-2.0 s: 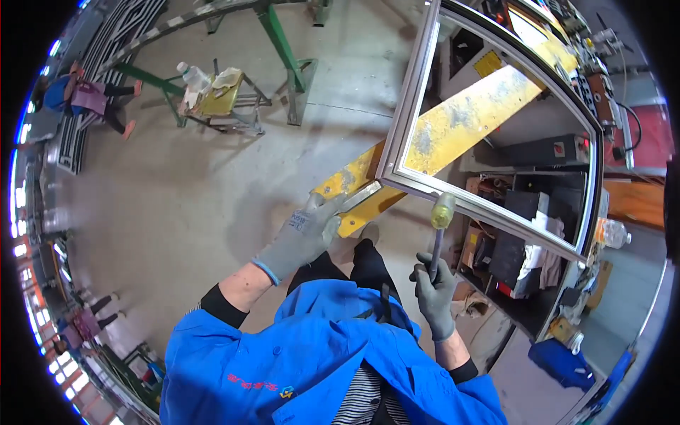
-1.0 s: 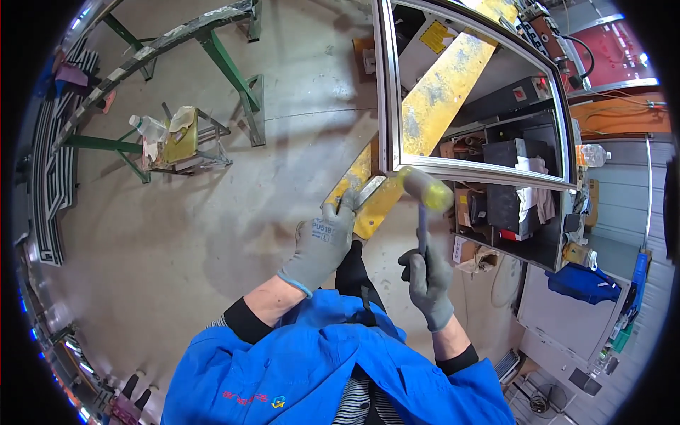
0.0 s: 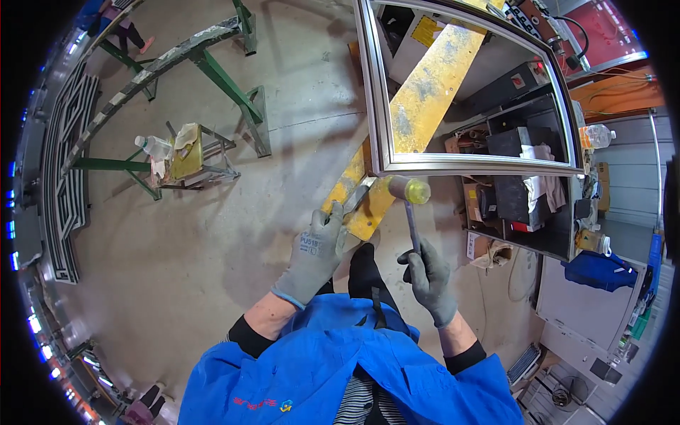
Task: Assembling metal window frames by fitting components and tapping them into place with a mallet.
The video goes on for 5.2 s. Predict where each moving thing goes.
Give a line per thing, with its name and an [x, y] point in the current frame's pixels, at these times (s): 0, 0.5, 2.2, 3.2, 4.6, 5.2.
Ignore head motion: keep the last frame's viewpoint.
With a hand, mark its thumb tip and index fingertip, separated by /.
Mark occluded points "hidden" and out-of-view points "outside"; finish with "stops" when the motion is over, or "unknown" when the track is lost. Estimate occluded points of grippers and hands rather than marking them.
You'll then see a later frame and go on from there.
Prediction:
metal window frame: [470, 90] [470, 90] [470, 90] [470, 90] [468, 102] [461, 105]
mallet with yellow-tipped head: [411, 216] [394, 209] [406, 218] [312, 239] [361, 229] [365, 242]
flat metal file with yellow handle: [351, 204] [350, 209] [354, 203] [323, 220] [366, 217] [370, 232]
left hand: [341, 235]/[338, 210] [340, 233]/[338, 207] [339, 236]/[336, 205] [335, 231]/[342, 235] [372, 211]/[377, 206] [381, 228]/[385, 225]
right hand: [414, 256]/[412, 235] [406, 247]/[405, 227] [407, 248]/[408, 226] [401, 261]/[402, 234] [472, 186]/[477, 171] [466, 188]/[471, 175]

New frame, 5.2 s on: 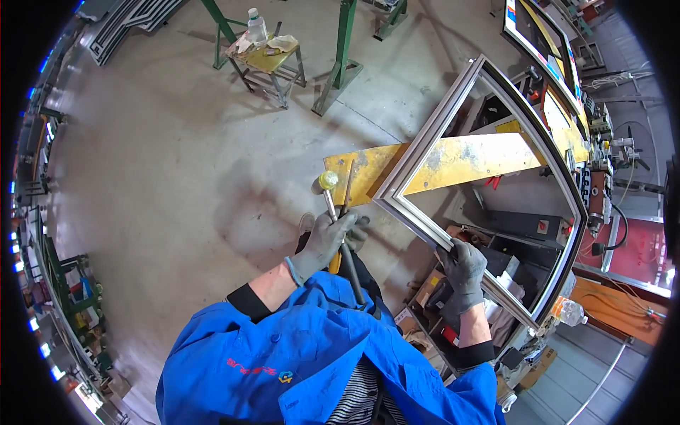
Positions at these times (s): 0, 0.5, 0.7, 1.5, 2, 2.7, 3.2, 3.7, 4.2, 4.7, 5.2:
metal window frame: [489, 191] [495, 190] [495, 190] [495, 190] [495, 190] [495, 190] [495, 190] [506, 186] [505, 173] [500, 181] [503, 194]
mallet with yellow-tipped head: [334, 215] [331, 229] [357, 226] [401, 249] [398, 261] [300, 242] [330, 141] [416, 72] [454, 72] [446, 68] [440, 48]
flat metal file with yellow handle: [344, 210] [345, 219] [362, 231] [346, 215] [348, 213] [330, 228] [351, 133] [422, 62] [462, 66] [456, 62] [451, 44]
left hand: [355, 214]/[359, 218] [351, 234]/[353, 239] [360, 252]/[356, 250] [331, 234]/[336, 216] [332, 231]/[334, 220] [330, 243]/[329, 249] [356, 144]/[357, 156] [434, 67]/[437, 72] [468, 74]/[472, 74] [459, 68]/[462, 70] [462, 56]/[465, 57]
right hand: [441, 250]/[453, 243] [383, 282]/[394, 259] [342, 291]/[345, 278] [379, 288]/[388, 270] [372, 283]/[386, 265] [322, 292]/[331, 265] [465, 286]/[456, 275] [454, 262]/[445, 253] [450, 274]/[447, 266] [475, 286]/[471, 264] [496, 290]/[502, 265]

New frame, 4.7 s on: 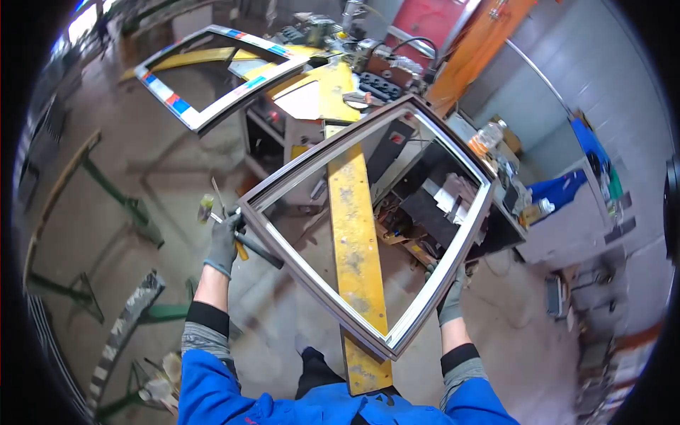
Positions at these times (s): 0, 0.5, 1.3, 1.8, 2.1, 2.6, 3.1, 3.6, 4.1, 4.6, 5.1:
metal window frame: [374, 218] [384, 217] [396, 176] [388, 230] [372, 252] [319, 268] [250, 280] [233, 297] [206, 299] [214, 296] [254, 292]
mallet with yellow-tipped head: [234, 232] [219, 246] outside outside outside [194, 419] [140, 371] [150, 371] [156, 373] [152, 373] [148, 368]
flat metal file with yellow handle: [227, 216] [216, 230] outside outside outside [200, 423] [145, 373] [148, 372] [151, 373] [149, 375] [140, 368]
left hand: [236, 216]/[237, 212] [231, 221]/[231, 215] outside/[226, 422] outside/[265, 420] outside/[254, 422] [171, 410]/[176, 400] [127, 359]/[131, 356] [134, 360]/[138, 353] [140, 363]/[140, 356] [140, 364]/[142, 360] [128, 353]/[131, 346]
right hand: [461, 263]/[439, 261] [479, 261]/[460, 250] [435, 240]/[420, 216] [418, 287]/[404, 273] [402, 312]/[387, 299] [317, 370]/[315, 366] [227, 384]/[218, 359] [239, 401]/[227, 392] [255, 381]/[238, 363] [268, 387]/[259, 374] [259, 375]/[267, 371]

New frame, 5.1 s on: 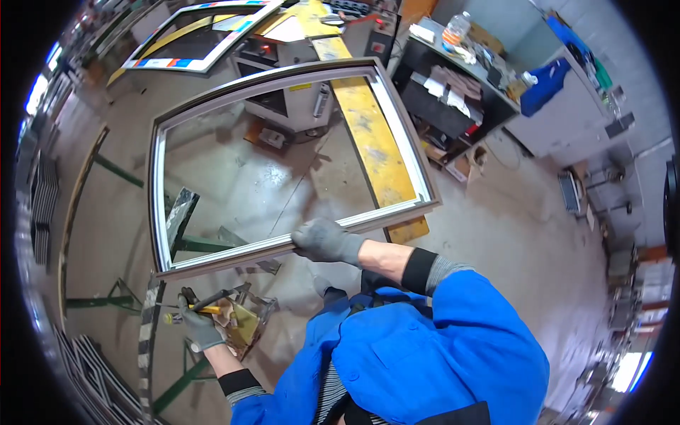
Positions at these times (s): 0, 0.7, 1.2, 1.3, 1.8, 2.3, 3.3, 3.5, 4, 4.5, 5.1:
metal window frame: [282, 165] [288, 168] [311, 166] stops
mallet with yellow-tipped head: [199, 305] [227, 320] [348, 309] [371, 299] [458, 202] [440, 192] [447, 190] [449, 188] [442, 198] [444, 206] [450, 199]
flat metal file with yellow handle: [191, 308] [219, 314] [365, 309] [385, 297] [439, 260] [440, 242] [446, 237] [449, 235] [439, 233] [442, 236] [451, 252]
left hand: [178, 296]/[180, 289] [212, 305]/[215, 296] [340, 291]/[340, 286] [371, 279]/[367, 276] [448, 262]/[439, 255] [449, 245]/[442, 237] [453, 236]/[451, 231] [459, 235]/[454, 230] [449, 233]/[443, 228] [450, 236]/[445, 231] [454, 244]/[455, 245]
right hand: [299, 250]/[306, 243] [282, 265]/[278, 250] [400, 308]/[385, 302] [414, 300]/[400, 296] [470, 230]/[462, 229] [464, 199]/[453, 201] [469, 193]/[457, 193] [472, 190]/[458, 189] [465, 196]/[453, 195] [464, 201]/[455, 200] [471, 200]/[465, 200]

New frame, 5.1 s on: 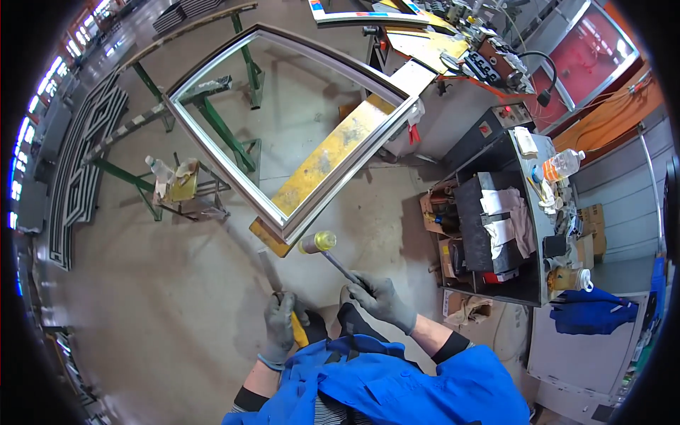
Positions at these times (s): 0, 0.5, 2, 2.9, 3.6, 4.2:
metal window frame: [292, 127] [292, 127] [270, 126] [268, 123] [289, 121] [289, 121]
mallet with yellow-tipped head: [335, 262] [369, 243] [295, 206] [301, 198] [431, 126] [436, 129]
flat metal file with yellow handle: [280, 295] [246, 240] [264, 270] [266, 263] [404, 185] [410, 155]
left hand: [291, 294]/[294, 298] [262, 240]/[260, 247] [258, 262]/[261, 252] [269, 249]/[274, 248] [405, 192]/[410, 203] [414, 157]/[417, 161]
right hand: [350, 288]/[350, 284] [379, 274]/[377, 271] [305, 206]/[313, 191] [310, 202]/[314, 190] [435, 148]/[431, 150] [450, 143]/[441, 139]

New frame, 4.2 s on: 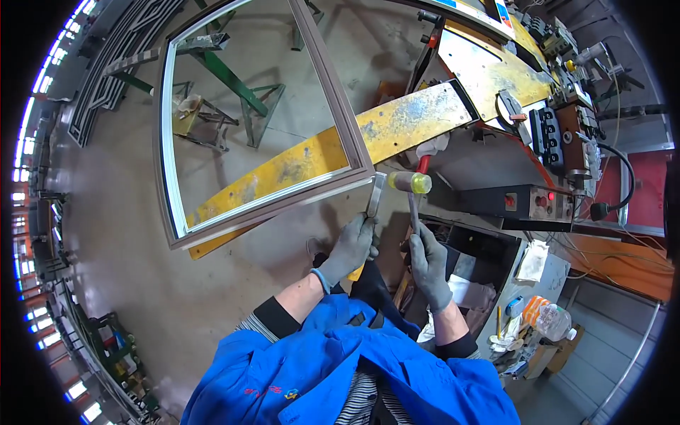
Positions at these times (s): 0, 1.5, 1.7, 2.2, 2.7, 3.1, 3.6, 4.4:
metal window frame: [255, 117] [255, 117] [255, 117] [255, 117] [260, 110] [267, 109] [279, 94] [220, 89]
mallet with yellow-tipped head: [412, 207] [399, 207] [399, 207] [417, 206] [392, 203] [402, 198] [416, 221] [374, 191]
flat metal file with yellow handle: [371, 215] [371, 220] [371, 219] [334, 222] [299, 190] [298, 183] [384, 208] [377, 179]
left hand: [371, 222]/[377, 225] [375, 220]/[381, 228] [375, 222]/[381, 229] [340, 236]/[345, 242] [312, 200]/[295, 198] [313, 197]/[299, 191] [394, 224]/[392, 206] [265, 218]/[249, 203]
right hand: [414, 238]/[411, 222] [413, 239]/[411, 223] [411, 238]/[410, 222] [417, 238]/[415, 223] [400, 232]/[404, 215] [407, 229]/[408, 216] [376, 265]/[386, 248] [346, 198]/[350, 188]

